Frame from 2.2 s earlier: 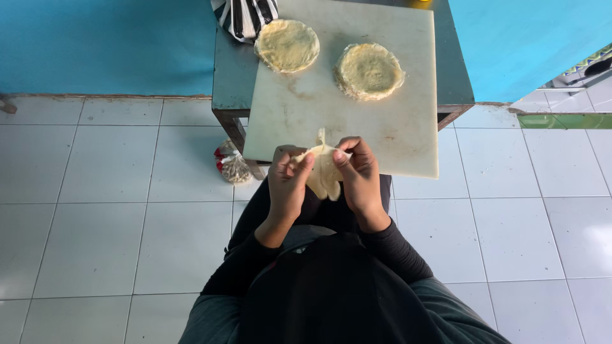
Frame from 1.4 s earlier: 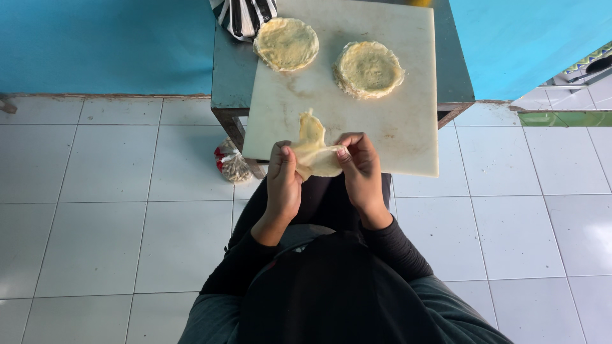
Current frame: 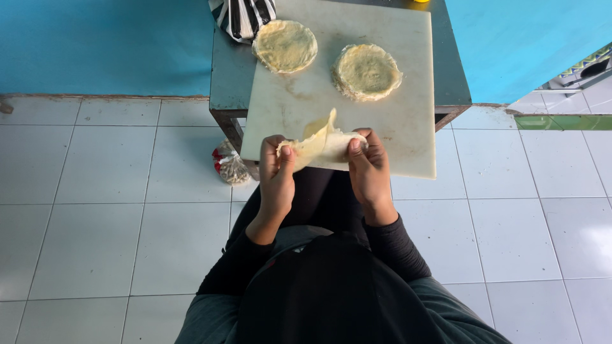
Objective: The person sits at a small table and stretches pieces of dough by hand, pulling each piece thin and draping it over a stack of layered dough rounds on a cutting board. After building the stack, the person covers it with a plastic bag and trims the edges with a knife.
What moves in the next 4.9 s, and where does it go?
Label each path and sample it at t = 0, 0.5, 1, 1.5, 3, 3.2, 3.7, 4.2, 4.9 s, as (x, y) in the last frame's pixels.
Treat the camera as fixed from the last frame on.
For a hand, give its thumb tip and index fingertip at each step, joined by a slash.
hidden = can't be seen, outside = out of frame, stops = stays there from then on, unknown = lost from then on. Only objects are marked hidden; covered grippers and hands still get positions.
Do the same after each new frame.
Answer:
thin round dough sheet: (341, 146) (333, 172) (334, 161) (399, 137) (367, 68) (367, 68) (367, 68) hidden hidden
thin round dough sheet: (305, 148) (316, 167) (311, 169) (254, 151) hidden hidden outside (370, 11) (370, 31)
left hand: (286, 147)/(290, 142) (334, 176)/(316, 141) (310, 154)/(310, 150) (249, 135)/(253, 140) (336, 80)/(341, 77) (356, 70)/(357, 57) (359, 47)/(350, 38) (350, 67)/(345, 65) (353, 81)/(336, 67)
right hand: (354, 139)/(348, 135) (332, 154)/(333, 148) (334, 151)/(333, 147) (408, 124)/(402, 122) (388, 99)/(374, 96) (379, 96)/(381, 71) (396, 36)/(398, 37) (380, 67)/(385, 65) (371, 83)/(383, 71)

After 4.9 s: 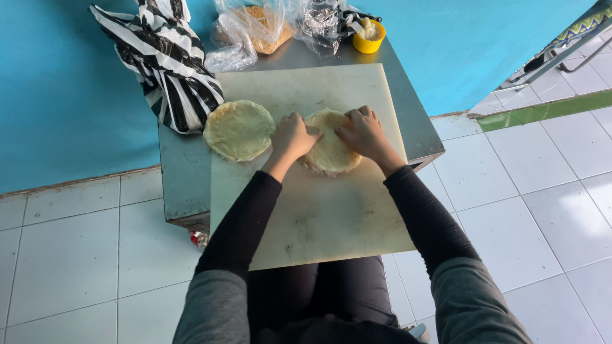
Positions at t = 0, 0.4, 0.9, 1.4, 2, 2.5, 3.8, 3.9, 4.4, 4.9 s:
thin stack of dough rounds: (239, 130) (239, 130) (239, 130) (241, 132) (257, 110) (301, 76) (291, 68) (288, 65) (290, 68) (315, 83)
thin round dough sheet: (330, 140) (331, 139) (320, 109) (316, 126) stops
left hand: (320, 132)/(299, 120) (323, 135)/(312, 121) (310, 117)/(302, 102) (214, 121)/(189, 114) (248, 87)/(250, 85) (286, 71)/(275, 63) (253, 87)/(309, 62) (255, 88)/(317, 65) (244, 82)/(309, 59) (300, 85)/(315, 77)
right hand: (338, 130)/(347, 115) (338, 133)/(342, 115) (333, 116)/(339, 115) (332, 111)/(339, 95) (264, 114)/(271, 82) (308, 74)/(308, 67) (315, 107)/(313, 95) (314, 95)/(313, 88) (310, 106)/(305, 84) (358, 53)/(350, 49)

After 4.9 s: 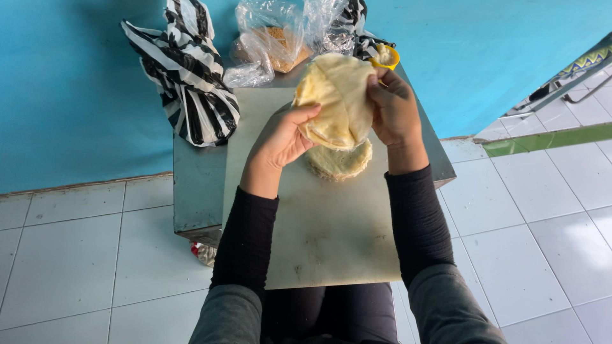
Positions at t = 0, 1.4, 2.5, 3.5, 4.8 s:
thin stack of dough rounds: (331, 103) (253, 124) stops
thin round dough sheet: hidden (327, 85) (311, 217) (328, 257) (327, 272)
thin round dough sheet: hidden (324, 87) (308, 218) (320, 251) (321, 269)
left hand: (316, 104)/(330, 97) (264, 82)/(328, 80) (306, 237)/(307, 215) (324, 275)/(321, 251) (325, 284)/(325, 266)
right hand: (373, 77)/(366, 73) (316, 130)/(320, 104) (347, 244)/(328, 231) (339, 266)/(332, 264) (340, 271)/(335, 277)

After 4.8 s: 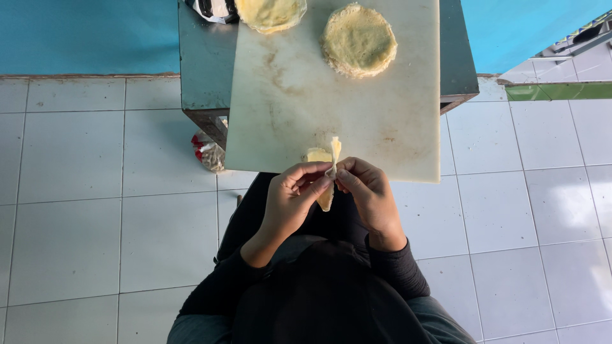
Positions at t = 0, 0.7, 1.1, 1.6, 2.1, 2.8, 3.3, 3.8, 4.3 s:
thin round dough sheet: (329, 172) (323, 166) (343, 147) (331, 159) (335, 159) (360, 139) (360, 141) (356, 192) outside
thin round dough sheet: (323, 168) (315, 166) (315, 154) (314, 166) (318, 164) (306, 146) (265, 140) (315, 194) hidden
left hand: (325, 181)/(328, 166) (326, 171)/(322, 158) (293, 145)/(296, 137) (315, 148)/(310, 144) (316, 160)/(311, 133) (276, 141)/(278, 138) (204, 130)/(205, 123) (333, 190)/(330, 136) outside
right hand: (342, 172)/(336, 177) (343, 172)/(334, 156) (374, 134)/(365, 132) (323, 165)/(331, 144) (354, 144)/(346, 136) (387, 127)/(381, 124) (405, 124)/(403, 120) (372, 173)/(373, 168) (421, 9)/(421, 2)

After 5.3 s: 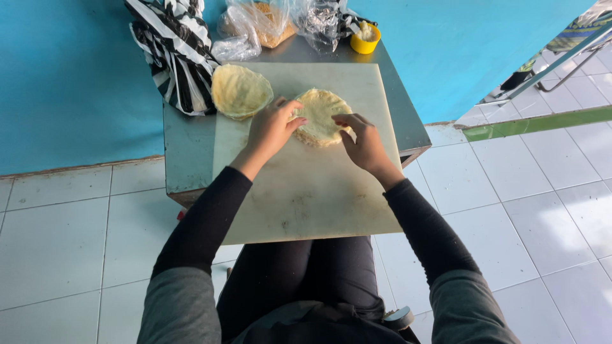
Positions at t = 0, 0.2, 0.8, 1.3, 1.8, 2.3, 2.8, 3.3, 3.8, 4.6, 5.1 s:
thin stack of dough rounds: (241, 91) (241, 91) (241, 91) (241, 91) (242, 87) (243, 84) (269, 62) (269, 18) (293, 31) (242, 69) (231, 64)
thin round dough sheet: (321, 115) (332, 107) hidden hidden hidden hidden hidden hidden hidden hidden hidden
thin round dough sheet: hidden (309, 156) (322, 104) (319, 105) stops
thin round dough sheet: hidden hidden hidden hidden hidden hidden hidden hidden hidden (370, 66) (326, 86)
thin round dough sheet: hidden hidden hidden hidden hidden hidden hidden hidden hidden (369, 68) (324, 87)
left hand: (305, 121)/(300, 108) (329, 110)/(325, 101) (310, 92)/(303, 93) (305, 106)/(298, 106) (256, 127)/(252, 106) (244, 106)/(242, 104) (262, 52)/(248, 44) (235, 63)/(284, 47) (296, 69)/(305, 58) (245, 62)/(230, 50) (297, 73)/(302, 72)
right hand: (340, 134)/(333, 120) (325, 140)/(319, 122) (342, 88)/(344, 87) (333, 105)/(340, 103) (340, 98)/(350, 79) (339, 98)/(345, 84) (289, 72)/(296, 65) (291, 93)/(295, 59) (317, 57)/(314, 58) (393, 41)/(379, 40) (356, 42)/(352, 37)

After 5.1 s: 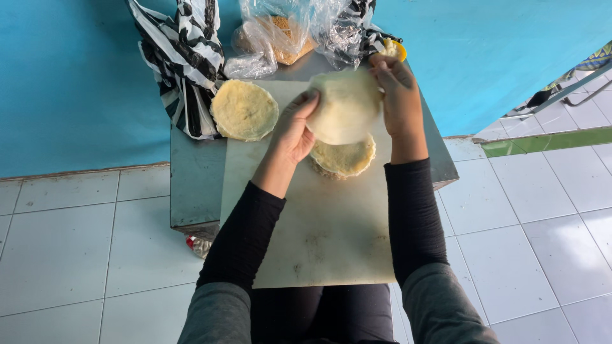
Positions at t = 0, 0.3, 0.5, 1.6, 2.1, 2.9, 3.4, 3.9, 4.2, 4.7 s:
thin round dough sheet: (344, 106) (313, 87) (328, 98) (327, 126) (327, 109) (326, 98) (327, 98) (340, 88) (375, 109) (349, 116)
thin round dough sheet: (342, 107) (309, 87) (326, 98) (324, 126) (322, 107) (310, 99) (298, 97) (249, 87) (290, 101) (294, 159)
left hand: (314, 92)/(319, 90) (305, 92)/(309, 80) (313, 93)/(315, 74) (320, 100)/(315, 91) (304, 94)/(309, 98) (291, 87)/(298, 83) (291, 82)/(291, 80) (209, 75)/(209, 69) (319, 120)/(299, 76) (327, 113)/(326, 106)
right hand: (380, 62)/(376, 56) (323, 106)/(333, 87) (332, 89)/(339, 79) (325, 102)/(326, 98) (338, 88)/(334, 88) (335, 83)/(336, 82) (328, 93)/(333, 81) (389, 63)/(379, 56) (369, 80)/(367, 82) (370, 105)/(368, 97)

